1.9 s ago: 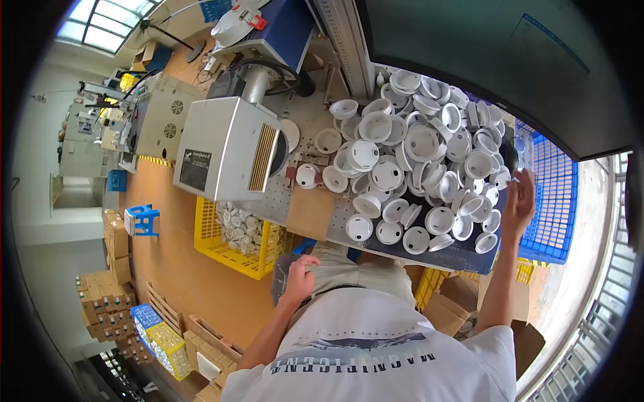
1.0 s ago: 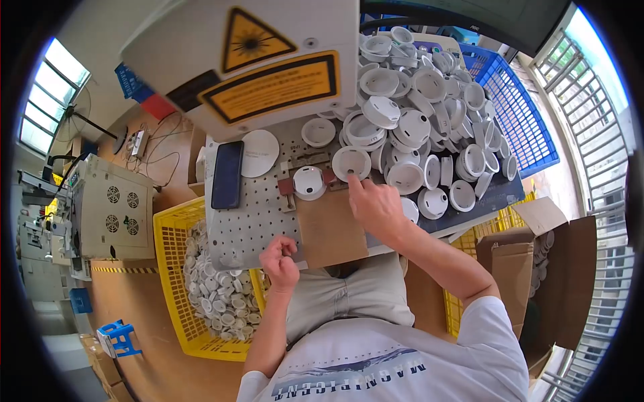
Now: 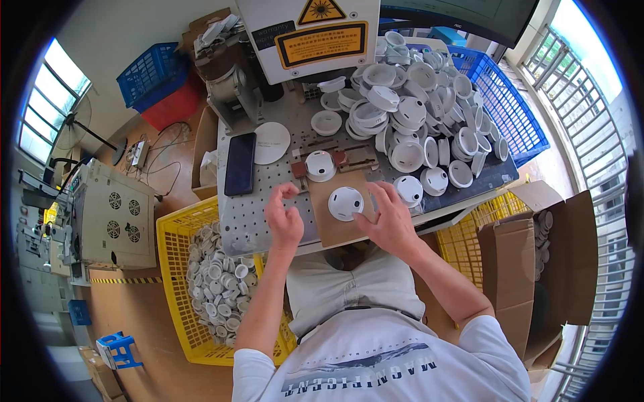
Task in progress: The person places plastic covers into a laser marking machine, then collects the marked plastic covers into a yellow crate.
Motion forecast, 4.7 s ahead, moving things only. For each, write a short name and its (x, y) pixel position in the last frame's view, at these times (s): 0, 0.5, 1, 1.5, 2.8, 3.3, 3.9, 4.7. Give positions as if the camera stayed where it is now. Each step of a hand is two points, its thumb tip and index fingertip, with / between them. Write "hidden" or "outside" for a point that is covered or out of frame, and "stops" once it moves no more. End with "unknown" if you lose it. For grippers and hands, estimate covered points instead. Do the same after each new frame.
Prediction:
white plastic cover: (320, 166) (326, 163) (310, 213) (260, 211) (262, 212) (261, 213) (212, 295) (239, 303)
white plastic cover: (345, 203) (350, 203) (347, 210) (321, 185) (319, 165) stops
white plastic cover: (408, 191) (408, 191) (408, 191) (408, 191) (408, 191) (386, 202) (351, 192) (353, 192)
left hand: (291, 209)/(295, 193) (330, 176)/(329, 167) (307, 222)/(309, 207) (262, 219)/(261, 219) (263, 224)/(261, 215) (261, 220)/(260, 217) (206, 298)/(204, 292) (231, 302)/(233, 305)
right hand: (361, 213)/(370, 188) (357, 219)/(364, 199) (353, 227)/(356, 206) (322, 199)/(328, 182) (327, 188)/(329, 172) (380, 214)/(395, 199) (341, 212)/(353, 196) (341, 208)/(350, 193)

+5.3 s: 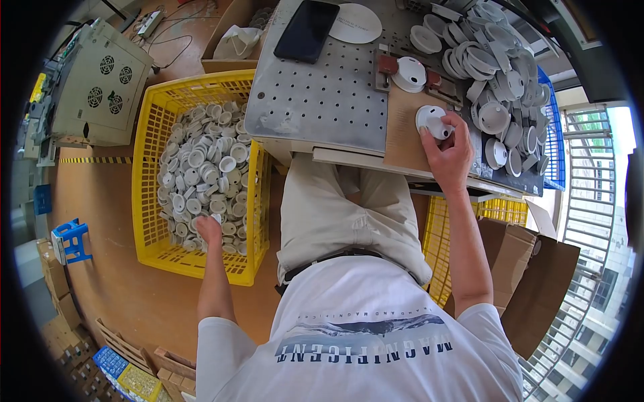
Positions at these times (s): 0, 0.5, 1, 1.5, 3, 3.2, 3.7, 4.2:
white plastic cover: (409, 74) (409, 74) (409, 74) (409, 77) (192, 165) (175, 180) hidden hidden
white plastic cover: (433, 122) (436, 121) (444, 123) (445, 130) (416, 74) (416, 74) (422, 73) (362, 110)
left hand: (208, 217)/(208, 220) (193, 215)/(195, 220) (262, 105)/(267, 72) (414, 98)/(411, 93) (188, 174)/(185, 149) (151, 174)/(144, 157) (417, 91)/(418, 85) (359, 128)/(360, 124)
right hand: (426, 132)/(444, 120) (431, 133)/(450, 120) (438, 133)/(458, 122) (453, 154)/(462, 134) (478, 150)/(491, 141) (501, 160)/(516, 156) (497, 161)/(510, 154) (504, 154)/(513, 146)

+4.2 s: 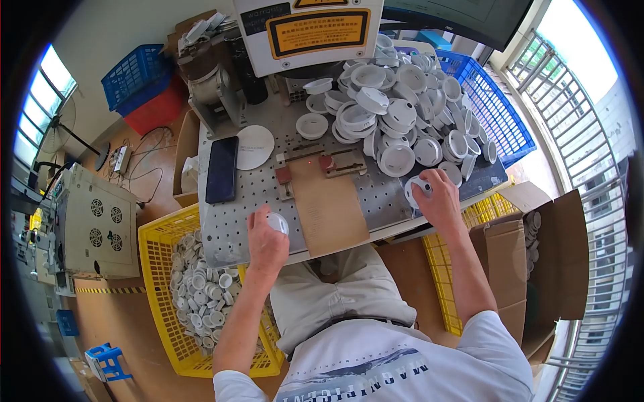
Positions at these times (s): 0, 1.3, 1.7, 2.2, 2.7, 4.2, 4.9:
white plastic cover: (277, 223) (271, 224) (271, 220) (255, 229) (258, 228) (261, 331) (261, 349)
white plastic cover: (417, 191) (302, 175) (303, 168) stops
left hand: (282, 237)/(280, 234) (275, 236)/(273, 228) (277, 235)/(274, 231) (279, 234)/(278, 238) (280, 233)/(279, 236) (254, 333)/(258, 326) (252, 353)/(251, 357)
right hand: (417, 188)/(423, 174) (304, 191)/(308, 174) (301, 183)/(300, 169) (309, 198)/(308, 186) (311, 198)/(310, 191) (312, 200)/(312, 199) (308, 201)/(308, 198)

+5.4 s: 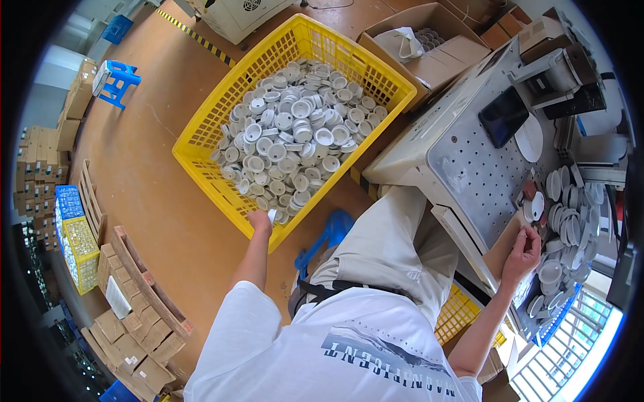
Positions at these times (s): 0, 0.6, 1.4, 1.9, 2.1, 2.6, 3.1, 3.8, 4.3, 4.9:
white plastic cover: (272, 215) hidden hidden (300, 194) (301, 191) hidden hidden hidden hidden hidden
white plastic cover: (533, 207) (533, 207) (533, 207) (533, 207) (533, 207) (533, 207) (533, 207) (521, 226) (486, 191) (489, 194)
white plastic cover: (549, 271) (549, 271) (549, 271) (549, 271) (549, 271) (549, 271) (550, 272) (525, 278) (532, 241) (538, 208)
left hand: (257, 210)/(254, 209) (261, 200)/(259, 199) (299, 179)/(300, 180) (282, 187)/(281, 189) (281, 184)/(281, 186) (291, 179)/(290, 179) (443, 231)/(439, 232) (520, 239)/(520, 236) (485, 203)/(489, 204) (488, 205)/(499, 202)
right hand: (525, 230)/(525, 227) (517, 232)/(517, 229) (487, 203)/(488, 195) (488, 205)/(489, 197) (486, 200)/(487, 192) (500, 217)/(505, 211) (557, 284)/(563, 284) (527, 293)/(535, 297) (531, 263)/(542, 258) (532, 218)/(545, 216)

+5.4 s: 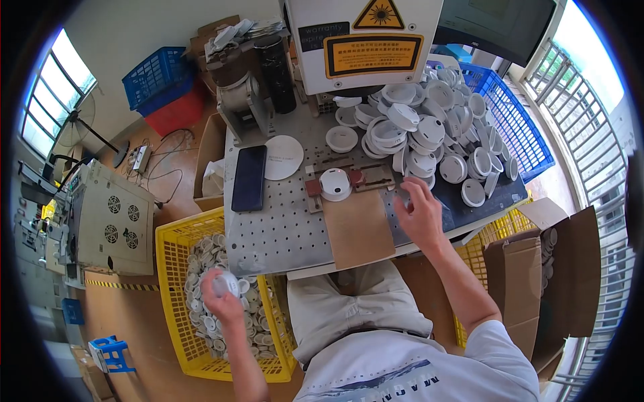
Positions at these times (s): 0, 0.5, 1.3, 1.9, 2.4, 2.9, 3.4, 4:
white plastic cover: (334, 184) (334, 184) (326, 228) (279, 236) (279, 236) (278, 237) (253, 262) hidden
white plastic cover: (422, 179) (416, 188) (379, 219) (336, 198) (335, 190) (332, 182) stops
white plastic cover: (474, 192) (474, 192) (474, 192) (474, 192) (474, 192) (474, 192) (472, 192) (400, 208)
left hand: (225, 292)/(219, 274) (231, 252)/(227, 232) (327, 241)/(326, 236) (281, 248)/(280, 244) (281, 248)/(279, 242) (281, 248)/(279, 242) (248, 270)/(244, 254) (319, 200)/(316, 196)
right hand: (394, 201)/(401, 187) (420, 201)/(421, 194) (382, 232)/(392, 201) (342, 215)/(342, 194) (338, 205)/(343, 187) (336, 200)/(341, 181) (463, 196)/(472, 189) (427, 207)/(424, 207)

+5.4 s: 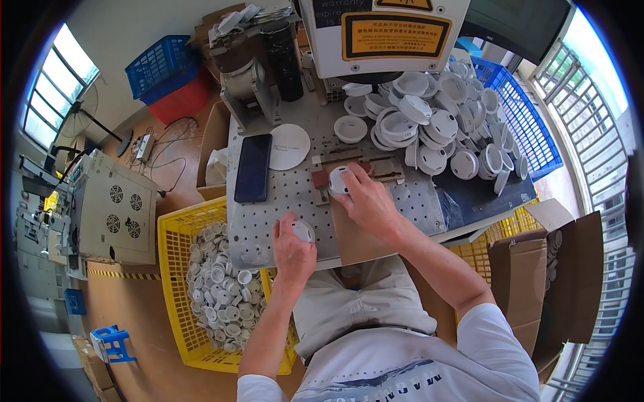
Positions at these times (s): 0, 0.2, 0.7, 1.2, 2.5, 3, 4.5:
white plastic cover: (302, 232) (302, 233) (202, 284) hidden hidden hidden hidden
white plastic cover: (341, 180) (340, 173) (346, 175) (346, 176) (325, 227) (314, 229) hidden
white plastic cover: (432, 160) (432, 160) (432, 160) (436, 181) (378, 222) (360, 213) (349, 176)
white plastic cover: hidden hidden hidden hidden (405, 189) (421, 191) (409, 197)
left hand: (304, 243)/(303, 232) (305, 243)/(304, 236) (200, 288)/(193, 274) (334, 193)/(333, 187) (327, 240)/(324, 239) (319, 242)/(317, 240) (240, 242)/(235, 231)
right hand: (340, 196)/(347, 178) (338, 191)/(345, 173) (442, 172)/(454, 163) (449, 178)/(452, 175) (413, 211)/(412, 205) (367, 231)/(365, 211) (419, 205)/(420, 207)

